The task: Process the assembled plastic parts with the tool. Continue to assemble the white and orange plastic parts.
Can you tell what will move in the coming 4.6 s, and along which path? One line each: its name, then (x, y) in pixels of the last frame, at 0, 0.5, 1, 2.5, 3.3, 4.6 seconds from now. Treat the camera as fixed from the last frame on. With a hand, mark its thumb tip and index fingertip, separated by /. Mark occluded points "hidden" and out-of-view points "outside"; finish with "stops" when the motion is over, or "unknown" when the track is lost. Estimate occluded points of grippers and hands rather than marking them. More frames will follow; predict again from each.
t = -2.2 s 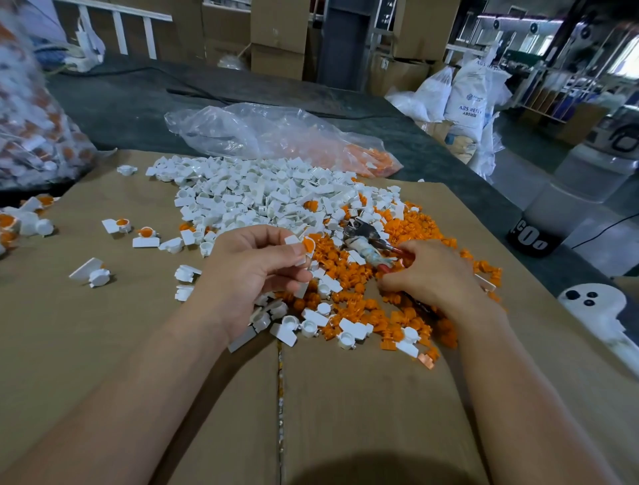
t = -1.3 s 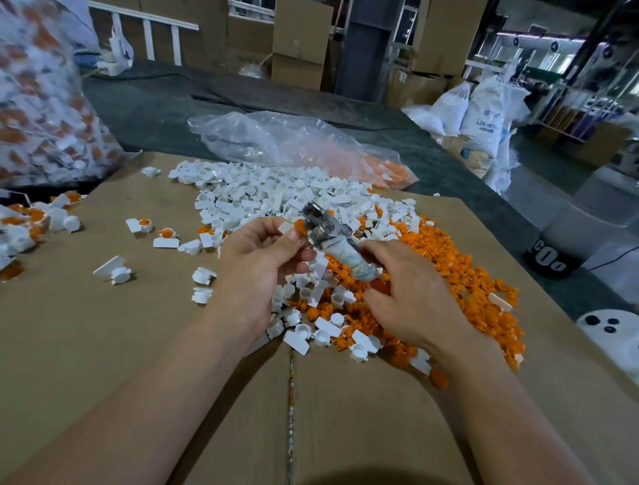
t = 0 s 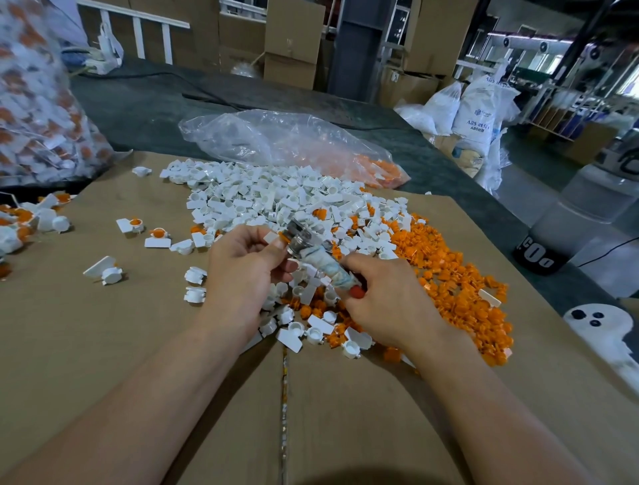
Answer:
pliers with taped red handles: (326, 264) (329, 259) (382, 245) (417, 264) stops
assembled white and orange plastic part: (279, 238) (285, 234) (137, 215) (144, 223) stops
white plastic part: hidden hidden hidden (313, 260) (322, 259) (323, 279)
left hand: (281, 244)/(281, 242) (289, 242)/(285, 242) (139, 213)/(166, 215) (308, 265)/(317, 251) (322, 277)/(323, 253) (331, 297)/(326, 267)
right hand: (340, 286)/(332, 276) (334, 280)/(336, 266) (368, 262)/(396, 236) (350, 286)/(336, 277) (345, 283)/(334, 274) (330, 274)/(324, 270)

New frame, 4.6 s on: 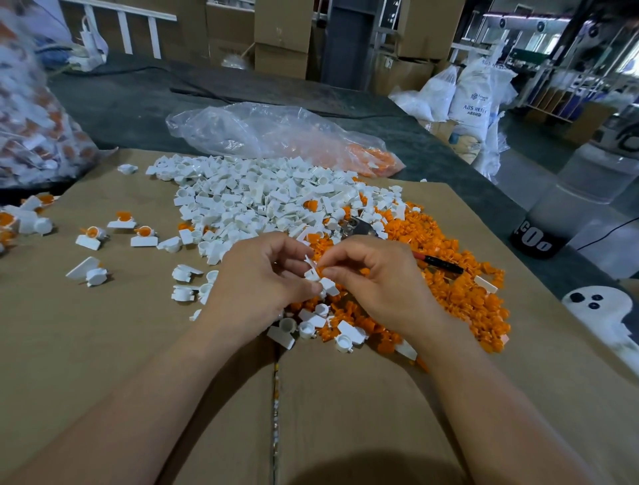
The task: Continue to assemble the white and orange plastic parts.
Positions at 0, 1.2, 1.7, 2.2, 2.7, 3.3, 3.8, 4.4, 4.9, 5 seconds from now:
white plastic part: (313, 272) (303, 248) (299, 249) (300, 249) (301, 248) (302, 250) (303, 249) (303, 255) stops
left hand: (322, 289)/(315, 260) (311, 260)/(308, 249) (308, 261)/(305, 256) (307, 260)/(304, 261) (308, 261)/(304, 259) (312, 265)/(308, 260) (310, 262)/(307, 260) (312, 268)/(307, 264) (315, 278)/(307, 270) (310, 276)/(307, 271)
right hand: (319, 266)/(313, 263) (305, 269)/(304, 235) (311, 266)/(310, 230) (307, 270)/(306, 242) (310, 273)/(304, 236) (308, 273)/(303, 246) (307, 273)/(308, 240) stops

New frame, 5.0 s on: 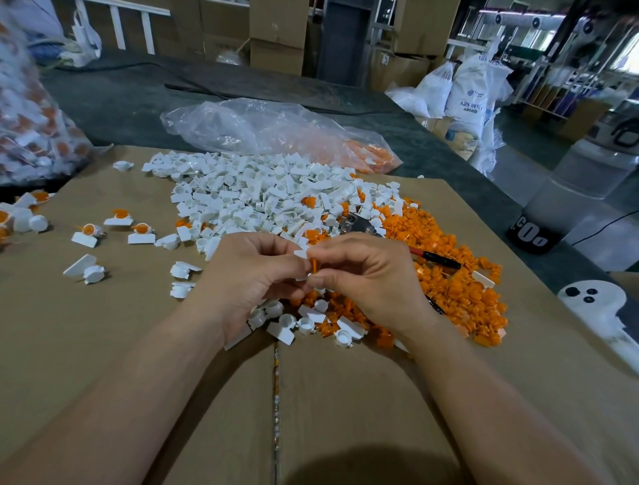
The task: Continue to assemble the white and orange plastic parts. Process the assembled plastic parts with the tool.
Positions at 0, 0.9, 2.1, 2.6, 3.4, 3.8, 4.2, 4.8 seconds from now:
pliers with taped red handles: (415, 252) (371, 247) (379, 213) (336, 222) (323, 236) (321, 236) (334, 240) (329, 249)
white plastic part: (302, 254) (298, 247) (284, 232) (299, 249) (305, 282) (306, 274) (262, 215) (265, 219)
orange plastic insert: (313, 265) (310, 255) (296, 237) hidden hidden hidden (276, 215) (279, 220)
left hand: (309, 272)/(306, 267) (308, 262)/(302, 258) (297, 245)/(289, 240) (311, 265)/(304, 262) (315, 281)/(313, 277) (310, 267)/(303, 265) (282, 220)/(272, 217) (280, 225)/(275, 223)
right hand: (309, 272)/(309, 233) (367, 271)/(397, 233) (376, 235)/(379, 218) (310, 265)/(324, 247) (306, 281)/(307, 266) (304, 278)/(306, 255) (331, 259)/(333, 221) (324, 273)/(326, 265)

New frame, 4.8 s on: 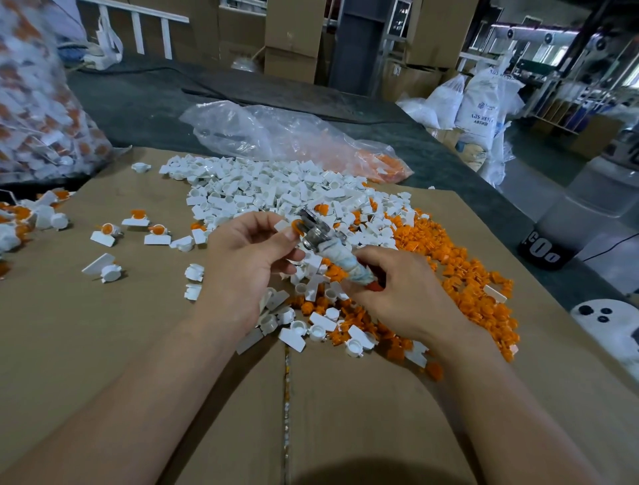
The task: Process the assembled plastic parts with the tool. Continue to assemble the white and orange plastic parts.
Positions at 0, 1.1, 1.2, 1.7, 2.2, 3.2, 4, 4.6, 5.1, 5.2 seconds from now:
pliers with taped red handles: (342, 257) (374, 246) (379, 246) (388, 252) (388, 257) (445, 274) stops
white plastic part: (284, 226) (208, 208) (197, 203) (96, 232) stops
orange plastic insert: (298, 227) (218, 202) (189, 204) (89, 225) stops
white plastic part: hidden hidden hidden hidden (259, 250) (310, 261) (317, 272) (324, 261) (328, 266) (327, 266)
left hand: (296, 232)/(292, 230) (219, 201)/(236, 219) (195, 202)/(211, 215) (207, 210)/(213, 208) (260, 248)/(259, 228) (306, 262)/(314, 253) (319, 281)/(331, 257) (328, 278)/(334, 247) (335, 280)/(336, 251) (334, 280)/(335, 250)
right hand: (336, 281)/(339, 273) (360, 261)/(381, 236) (366, 261)/(389, 239) (373, 267)/(404, 238) (372, 271)/(405, 242) (349, 286)/(343, 270) (334, 261)/(325, 246) (330, 260)/(331, 253) (333, 262)/(334, 262) (332, 264)/(334, 265)

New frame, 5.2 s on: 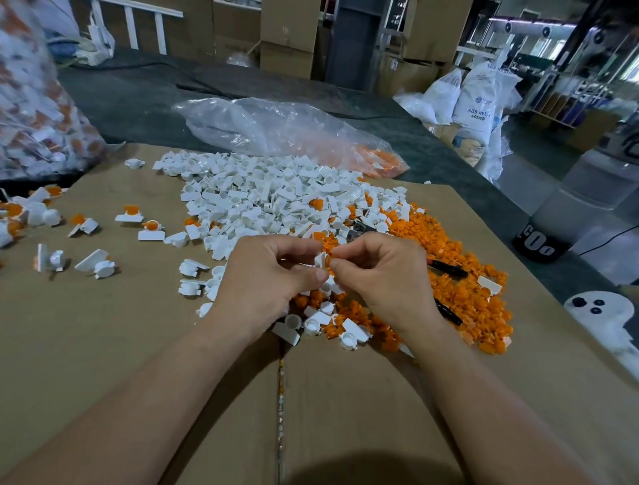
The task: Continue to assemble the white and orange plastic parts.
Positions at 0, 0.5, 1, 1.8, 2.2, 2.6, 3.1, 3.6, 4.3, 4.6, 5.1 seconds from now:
white plastic part: (321, 260) (323, 264) (311, 252) stops
left hand: (328, 274)/(328, 244) (329, 280)/(331, 248) (315, 264)/(323, 245) (318, 265)/(318, 257) (317, 272)/(322, 251) (317, 274)/(321, 254) (319, 272)/(317, 262) (322, 273)/(315, 261) (316, 273)/(309, 266) (327, 275)/(318, 266) (319, 270)/(314, 263)
right hand: (326, 258)/(327, 259) (328, 262)/(329, 263) (319, 261)/(313, 245) (319, 266)/(312, 253) (319, 268)/(315, 245) (318, 270)/(314, 246) (311, 274)/(316, 233) (312, 276)/(311, 249) (310, 277)/(310, 241) (317, 275)/(316, 236) (314, 284)/(313, 241)

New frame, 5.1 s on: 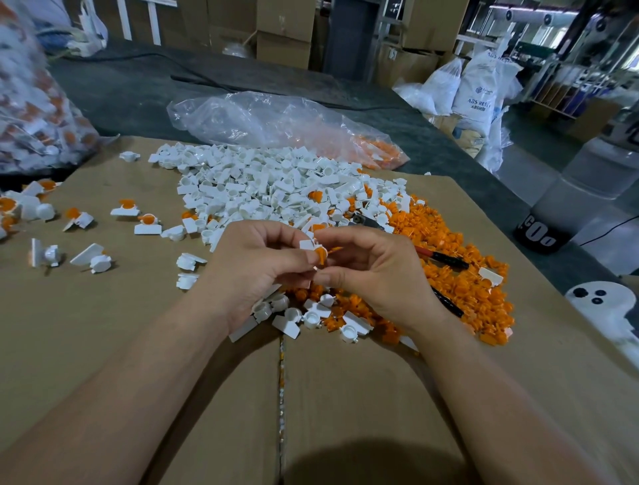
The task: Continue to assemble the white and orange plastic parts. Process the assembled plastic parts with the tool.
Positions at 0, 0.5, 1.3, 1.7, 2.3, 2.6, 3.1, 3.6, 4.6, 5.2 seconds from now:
pliers with taped red handles: (423, 252) (423, 252) (423, 252) (377, 249) (375, 217) (353, 212) (324, 233) (327, 239) (318, 247) (328, 244)
white plastic part: (308, 245) (309, 246) (304, 243) (303, 243) (294, 236) (282, 220) (274, 213) (274, 212) (265, 221) (274, 218)
orange plastic insert: (321, 256) (322, 255) (317, 251) (316, 250) (307, 239) (295, 220) (288, 212) (288, 212) (278, 220) (287, 218)
left hand: (318, 262)/(314, 256) (321, 261)/(316, 256) (317, 261)/(309, 251) (316, 260)/(310, 250) (304, 247)/(299, 242) (292, 224)/(286, 224) (286, 219)/(281, 217) (286, 218)/(283, 217) (275, 227)/(277, 221) (284, 226)/(284, 223)
right hand: (313, 277)/(313, 233) (316, 268)/(312, 236) (392, 241)/(412, 219) (382, 278)/(405, 238) (394, 246)/(393, 231) (363, 237)/(364, 212) (336, 258)/(338, 226) (337, 262)/(338, 245) (335, 269)/(339, 267) (329, 269)/(326, 256)

